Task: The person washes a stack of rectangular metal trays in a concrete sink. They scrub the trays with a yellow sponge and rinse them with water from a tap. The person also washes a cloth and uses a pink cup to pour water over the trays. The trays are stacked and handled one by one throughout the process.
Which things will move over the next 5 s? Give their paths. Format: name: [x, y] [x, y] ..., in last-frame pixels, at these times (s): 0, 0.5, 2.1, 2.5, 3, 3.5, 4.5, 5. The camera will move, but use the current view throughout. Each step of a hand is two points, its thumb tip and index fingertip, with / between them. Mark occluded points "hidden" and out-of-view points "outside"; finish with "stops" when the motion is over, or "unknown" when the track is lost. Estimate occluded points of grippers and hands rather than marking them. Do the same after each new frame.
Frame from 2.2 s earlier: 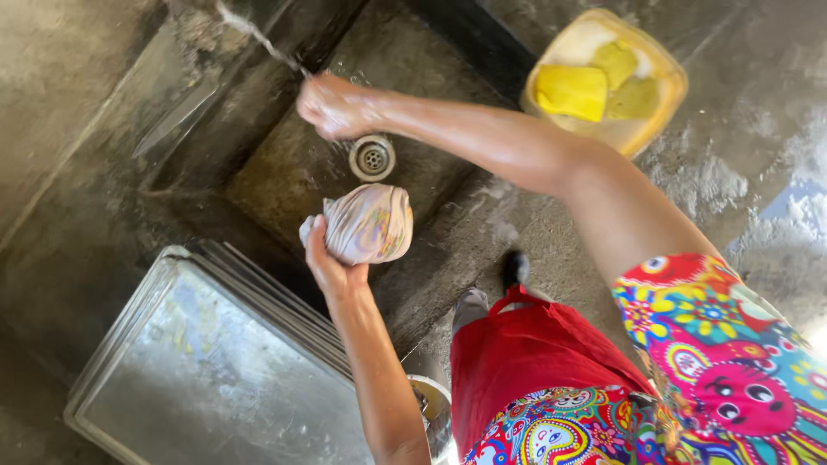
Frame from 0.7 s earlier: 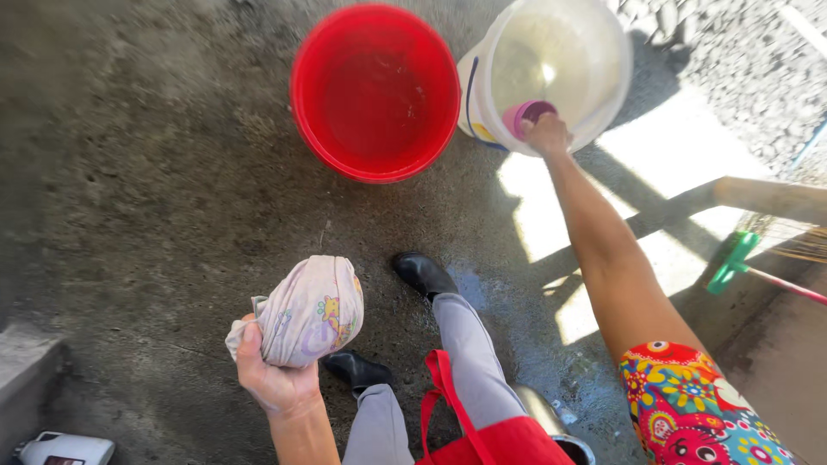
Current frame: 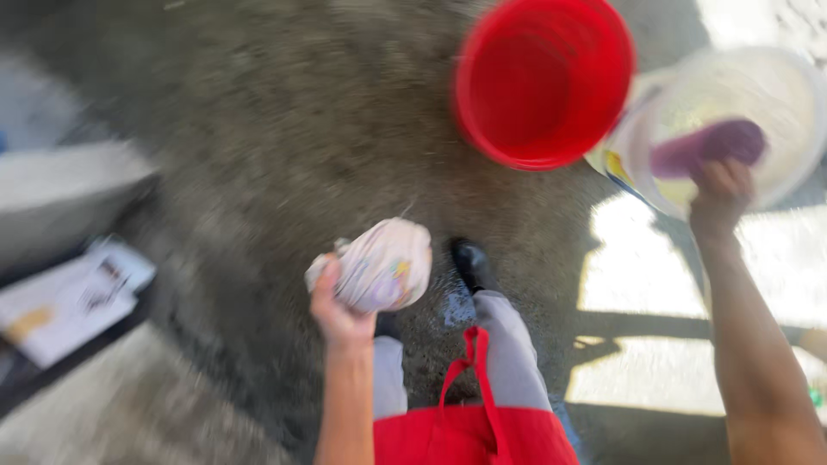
bundled pale printed cloth: [380, 266] [390, 284] [177, 304] [79, 431] hidden hidden outside outside
pink plastic cup: [708, 149] [648, 250] outside [389, 314] [608, 299] [666, 279] outside outside
left hand: [334, 267]/[337, 260] [328, 282]/[328, 277] [145, 325]/[130, 340] [90, 407]/[99, 393] [478, 427]/[480, 394] [474, 404]/[475, 375] outside outside
right hand: [700, 173]/[698, 180] [665, 299]/[647, 293] outside [381, 335]/[391, 333] [578, 297]/[580, 296] [653, 308]/[647, 296] outside outside

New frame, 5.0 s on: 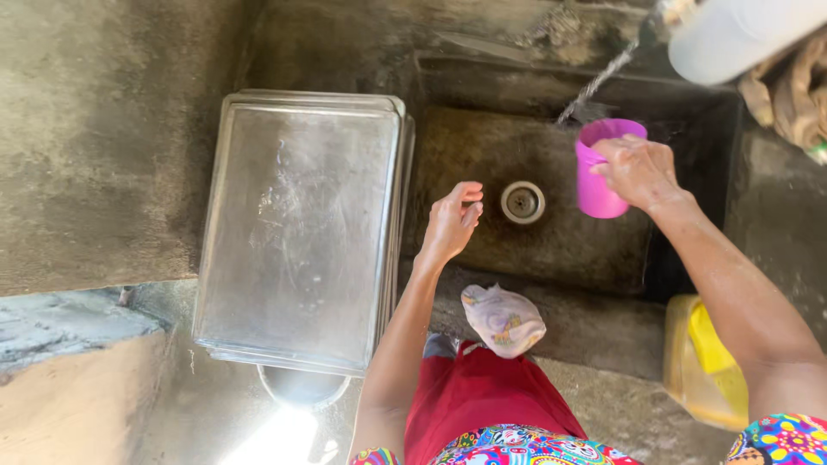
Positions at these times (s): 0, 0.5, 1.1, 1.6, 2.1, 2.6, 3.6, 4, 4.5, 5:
pink plastic cup: [606, 168] outside [497, 16] [599, 73] outside [545, 70] [632, 69] [675, 182] [511, 153] [571, 307]
left hand: [479, 205]/[478, 187] [379, 140]/[372, 122] [380, 127]/[378, 113] [463, 150]/[462, 135] [349, 52]/[344, 47] [511, 119]/[506, 120] [510, 196]/[502, 188] [460, 216]/[455, 211] [425, 218]/[425, 214] [546, 263]/[553, 259]
right hand: [593, 169]/[595, 152] [417, 24]/[405, 8] [461, 11]/[460, 3] [586, 88]/[586, 71] [378, 30]/[380, 31] [539, 71]/[533, 64] [638, 94]/[644, 93] [658, 148]/[661, 152] [474, 175]/[485, 179] [536, 337]/[553, 330]

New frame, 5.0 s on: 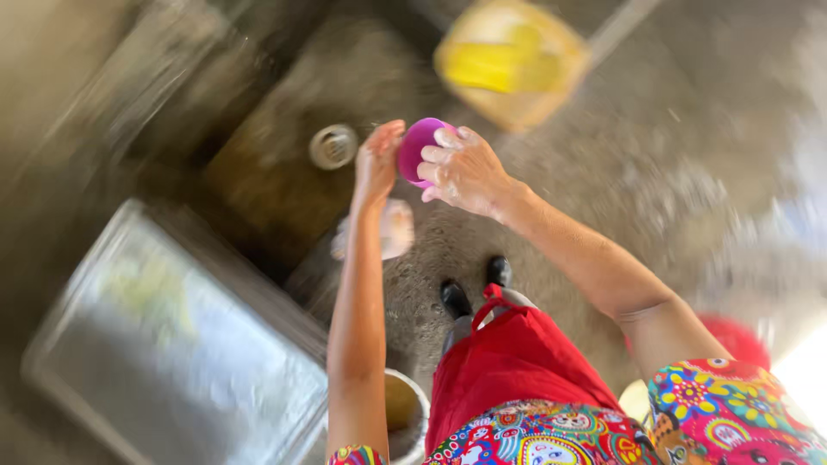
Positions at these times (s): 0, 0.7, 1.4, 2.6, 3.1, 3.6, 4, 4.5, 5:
pink plastic cup: [423, 151] [589, 443] [606, 424] [345, 76] [229, 20] [230, 100] outside outside outside
left hand: [395, 137]/[399, 127] [512, 411]/[520, 395] [552, 432]/[557, 415] [233, 159]/[224, 139] [192, 153]/[180, 139] [289, 210]/[288, 211] [395, 87]/[393, 85] outside outside
right hand: [427, 198]/[432, 180] [559, 445]/[562, 447] [575, 435]/[575, 427] [354, 51]/[363, 38] [236, 42]/[231, 42] [282, 165]/[283, 159] [366, 30]/[366, 24] outside [306, 19]/[305, 14]

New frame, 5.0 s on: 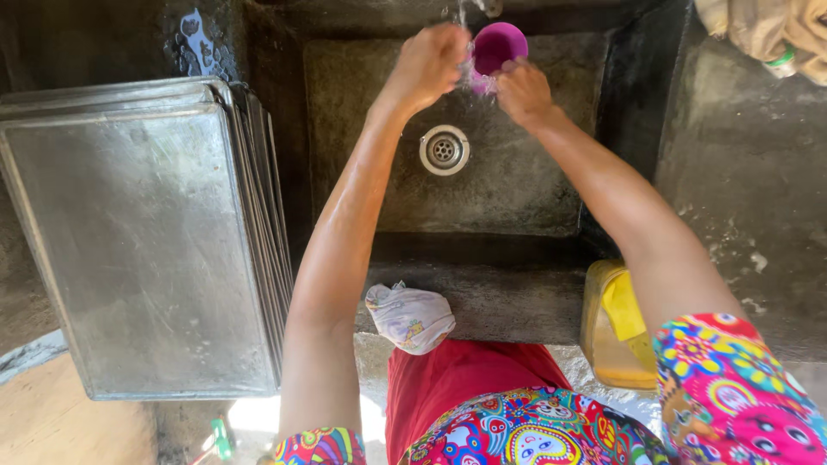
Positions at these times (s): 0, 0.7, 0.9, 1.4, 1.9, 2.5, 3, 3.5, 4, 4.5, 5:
bundled pale printed cloth: [411, 318] [411, 318] [383, 359] [435, 210] [445, 154] [411, 157] stops
pink plastic cup: [496, 56] [451, 44] stops
yellow soap tub: [623, 324] [623, 324] [623, 324] [623, 324] [623, 324] [626, 340] [548, 346] [409, 353] [400, 352] stops
yellow sponge: [623, 305] [623, 305] [623, 305] [623, 305] [623, 305] [623, 305] [623, 305] [623, 305] [443, 232] [235, 301] [243, 113]
rectangular metal tray: [133, 252] [133, 252] [133, 252] [133, 252] [133, 252] [133, 252] [133, 252] [133, 252] [133, 252] [197, 262] [184, 282]
left hand: [456, 57]/[463, 50] [372, 206]/[371, 185] [373, 216]/[373, 197] [408, 199]/[413, 183] [421, 169]/[406, 149] [432, 260]/[438, 240] [383, 337]/[388, 315] [274, 356]/[268, 342] [139, 332]/[105, 324] [142, 325]/[123, 319] [144, 332]/[108, 326]
right hand: [504, 88]/[508, 81] [426, 235]/[423, 217] [405, 391]/[369, 359] [466, 197]/[461, 174] [498, 160]/[520, 140] [557, 324]/[576, 314] [495, 341]/[491, 332] [368, 346]/[367, 328] [403, 292]/[394, 279] [226, 353]/[195, 336] [195, 177]/[196, 146]

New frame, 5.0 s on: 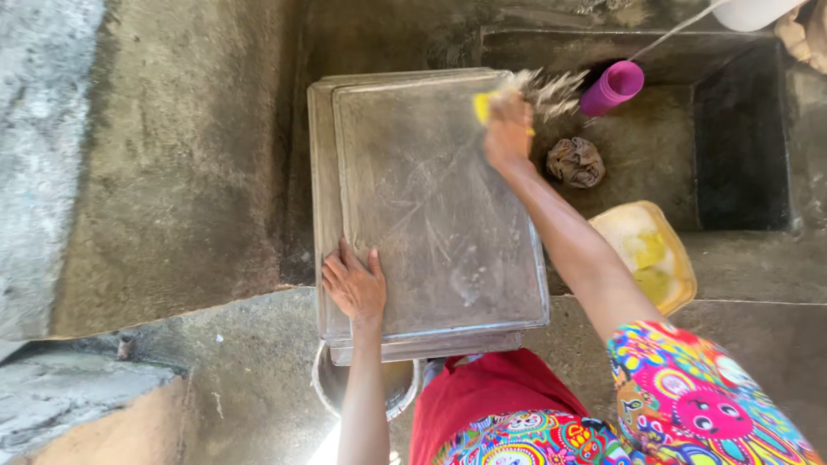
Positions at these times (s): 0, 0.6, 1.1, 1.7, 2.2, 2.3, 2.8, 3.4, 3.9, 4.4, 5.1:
yellow sponge: [494, 108] [344, 110] [378, 220] [459, 215] [396, 328] [416, 324] [526, 277] [476, 265] [531, 284] [492, 289] [400, 264]
rectangular metal tray: [437, 205] [442, 202] [440, 200] [441, 206] [457, 200] [453, 200] [440, 203] [445, 195] [447, 205] [453, 206] [467, 203]
left hand: [375, 252]/[341, 241] [386, 250]/[343, 237] [357, 253]/[326, 238] [359, 258]/[343, 242] [365, 241]/[354, 222] [357, 243]/[351, 223] [356, 251]/[344, 228] [362, 249]/[351, 228] [364, 253]/[349, 229] [367, 250]/[352, 226] [365, 243]/[356, 229]
right hand: [466, 132]/[478, 112] [345, 124]/[331, 103] [365, 242]/[346, 206] [457, 223]/[452, 210] [387, 335]/[365, 330] [412, 340]/[403, 335] [523, 295]/[513, 283] [472, 278]/[457, 271] [527, 305]/[508, 299] [507, 311]/[486, 308] [396, 276]/[378, 272]

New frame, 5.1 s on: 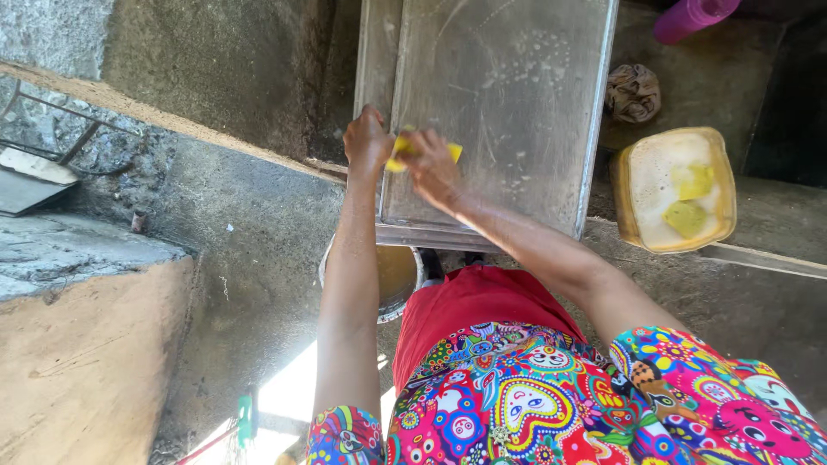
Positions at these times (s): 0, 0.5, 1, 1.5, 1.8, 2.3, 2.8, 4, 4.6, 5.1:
yellow sponge: [420, 151] [509, 196] [621, 74] [481, 146] [430, 90] [443, 65] outside [444, 129] [547, 157] [656, 176]
rectangular metal tray: [498, 110] [494, 104] [515, 51] [486, 74] [483, 86] [483, 76] [487, 78] [477, 73] [481, 74] [698, 21]
left hand: [385, 137]/[377, 120] [383, 141]/[381, 112] [577, 99]/[530, 39] [400, 142]/[381, 114] [394, 143]/[372, 122] [396, 126]/[373, 112] [398, 138]/[379, 125] [383, 130]/[378, 109] [413, 131]/[402, 120] [562, 108]/[587, 82]
right hand: [412, 169]/[394, 161] [498, 206]/[493, 178] [626, 83]/[599, 61] [468, 135]/[460, 121] [423, 99]/[416, 87] [443, 74]/[429, 56] outside [435, 152]/[421, 127] [528, 166]/[523, 149] [677, 195]/[687, 173]

